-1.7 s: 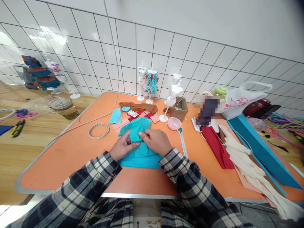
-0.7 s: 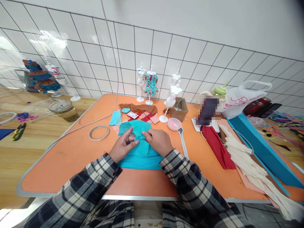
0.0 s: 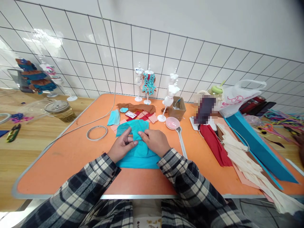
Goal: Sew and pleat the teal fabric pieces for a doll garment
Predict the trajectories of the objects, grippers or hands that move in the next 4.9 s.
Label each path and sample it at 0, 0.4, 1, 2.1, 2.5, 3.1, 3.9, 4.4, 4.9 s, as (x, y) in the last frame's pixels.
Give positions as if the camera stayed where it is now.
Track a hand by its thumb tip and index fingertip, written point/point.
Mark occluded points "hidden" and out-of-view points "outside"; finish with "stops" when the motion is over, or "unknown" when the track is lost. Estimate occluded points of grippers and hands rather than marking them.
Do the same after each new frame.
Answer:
left hand: (139, 143)/(137, 129) (140, 144)/(137, 138) (139, 142)/(137, 130) (138, 141)/(132, 125) (138, 141)/(132, 124) (137, 141)/(131, 124) (139, 142)/(136, 126) stops
right hand: (140, 132)/(146, 140) (138, 133)/(144, 141) (141, 132)/(146, 140) (144, 132)/(148, 140) (145, 132)/(147, 140) (146, 131)/(149, 141) (143, 132)/(147, 141) (141, 133)/(146, 142) (140, 134)/(145, 142)

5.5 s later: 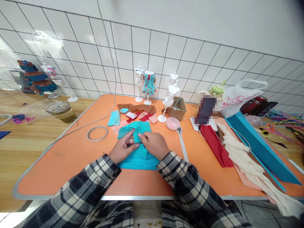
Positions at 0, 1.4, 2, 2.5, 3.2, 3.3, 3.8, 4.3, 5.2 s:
square teal fabric piece: (137, 129) (138, 130) (138, 129) (139, 129) (154, 131) (157, 134) (159, 136) (159, 137) (158, 138)
left hand: (140, 145)/(137, 129) (141, 146)/(139, 132) (141, 146)/(140, 133) (141, 146)/(137, 129) (141, 145)/(137, 127) (142, 146)/(138, 127) (143, 147)/(140, 128) (144, 148)/(140, 130) (145, 149)/(140, 129)
right hand: (140, 135)/(144, 143) (139, 135)/(144, 144) (140, 135)/(143, 144) (140, 135)/(144, 145) (144, 136)/(147, 145) (144, 136)/(147, 145) (143, 137)/(146, 147) stops

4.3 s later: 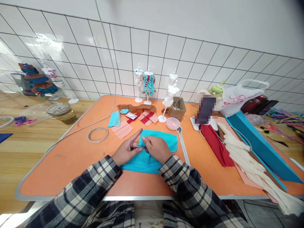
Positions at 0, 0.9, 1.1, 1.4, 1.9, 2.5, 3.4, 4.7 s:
square teal fabric piece: (160, 137) (158, 139) (158, 138) (153, 138) (167, 141) (172, 134) (164, 150) (165, 150)
long teal fabric piece: (141, 163) (141, 163) (141, 163) (145, 162) (143, 160) (125, 144) (120, 117) (117, 114)
small black thread snips: (145, 148) (144, 148) (145, 147) (161, 140) (182, 143) (190, 140) (181, 140) (183, 140)
left hand: (144, 149)/(140, 130) (145, 150)/(140, 130) (145, 149)/(140, 130) (140, 150)/(141, 131) (142, 170)/(143, 168) (119, 149)/(125, 141) (126, 112)/(122, 112) (131, 121)/(134, 114)
right hand: (143, 137)/(147, 148) (143, 139)/(147, 150) (144, 138)/(147, 148) (155, 142)/(157, 141) (177, 140)/(178, 144) (185, 137)/(188, 145) (176, 140)/(180, 144) (177, 141)/(181, 144)

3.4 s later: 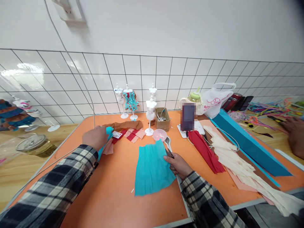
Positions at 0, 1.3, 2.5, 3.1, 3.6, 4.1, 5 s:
square teal fabric piece: (153, 168) (154, 168) (145, 169) (147, 170) (138, 185) (133, 171) (126, 164)
long teal fabric piece: (105, 138) (101, 136) (100, 144) stops
small black thread snips: (170, 154) (171, 154) (146, 179) (142, 181) (141, 161) (143, 152) (152, 182)
left hand: (110, 133)/(107, 133) (117, 141)/(120, 133) (126, 175)/(132, 169) (143, 158)/(142, 151) (139, 169)/(140, 150) (133, 183)/(133, 160) (128, 192)/(128, 192)
right hand: (163, 156)/(169, 158) (164, 156)/(170, 158) (148, 177)/(143, 168) (146, 178)/(144, 166) (145, 159)/(139, 153) (144, 151)/(138, 144) (145, 175)/(143, 185)

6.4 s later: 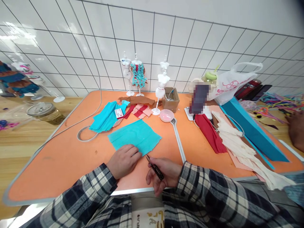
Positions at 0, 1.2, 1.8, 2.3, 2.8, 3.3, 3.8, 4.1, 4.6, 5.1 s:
small black thread snips: (155, 168) (156, 169) (154, 167) (154, 167) (154, 168) (155, 167) (154, 165) (154, 165) (153, 164) (155, 158)
left hand: (139, 156)/(140, 157) (138, 155)/(140, 156) (141, 158)/(143, 157) (142, 159)/(143, 159) (143, 159)/(144, 160) (141, 158)/(144, 158) (140, 160)/(145, 158) (141, 159)/(145, 158) (141, 161)/(145, 160) (130, 165)/(129, 160)
right hand: (152, 157)/(148, 166) (152, 157)/(147, 168) (151, 157)/(148, 167) (151, 158)/(148, 167) (151, 160)/(148, 167) (150, 157)/(148, 167) (149, 154)/(147, 163) (148, 156)/(148, 163) (147, 155)/(146, 163) (147, 147)/(148, 156)

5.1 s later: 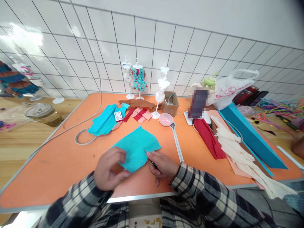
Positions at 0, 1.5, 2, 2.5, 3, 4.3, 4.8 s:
square teal fabric piece: (134, 148) (129, 130) (131, 129) (132, 129) (134, 129) (132, 129) (134, 131)
small black thread snips: (153, 163) (147, 151) (146, 148) (146, 146) (146, 144) stops
left hand: (129, 171)/(127, 165) (136, 135)/(133, 125) (138, 137)/(137, 126) (139, 140)/(139, 131) (139, 139)/(137, 129) (140, 139)/(135, 128) (143, 141)/(138, 129)
right hand: (146, 151)/(147, 161) (144, 142)/(142, 150) (143, 142)/(142, 150) (144, 141)/(143, 149) (145, 140)/(144, 148) (146, 140)/(145, 148) (145, 141)/(147, 149)

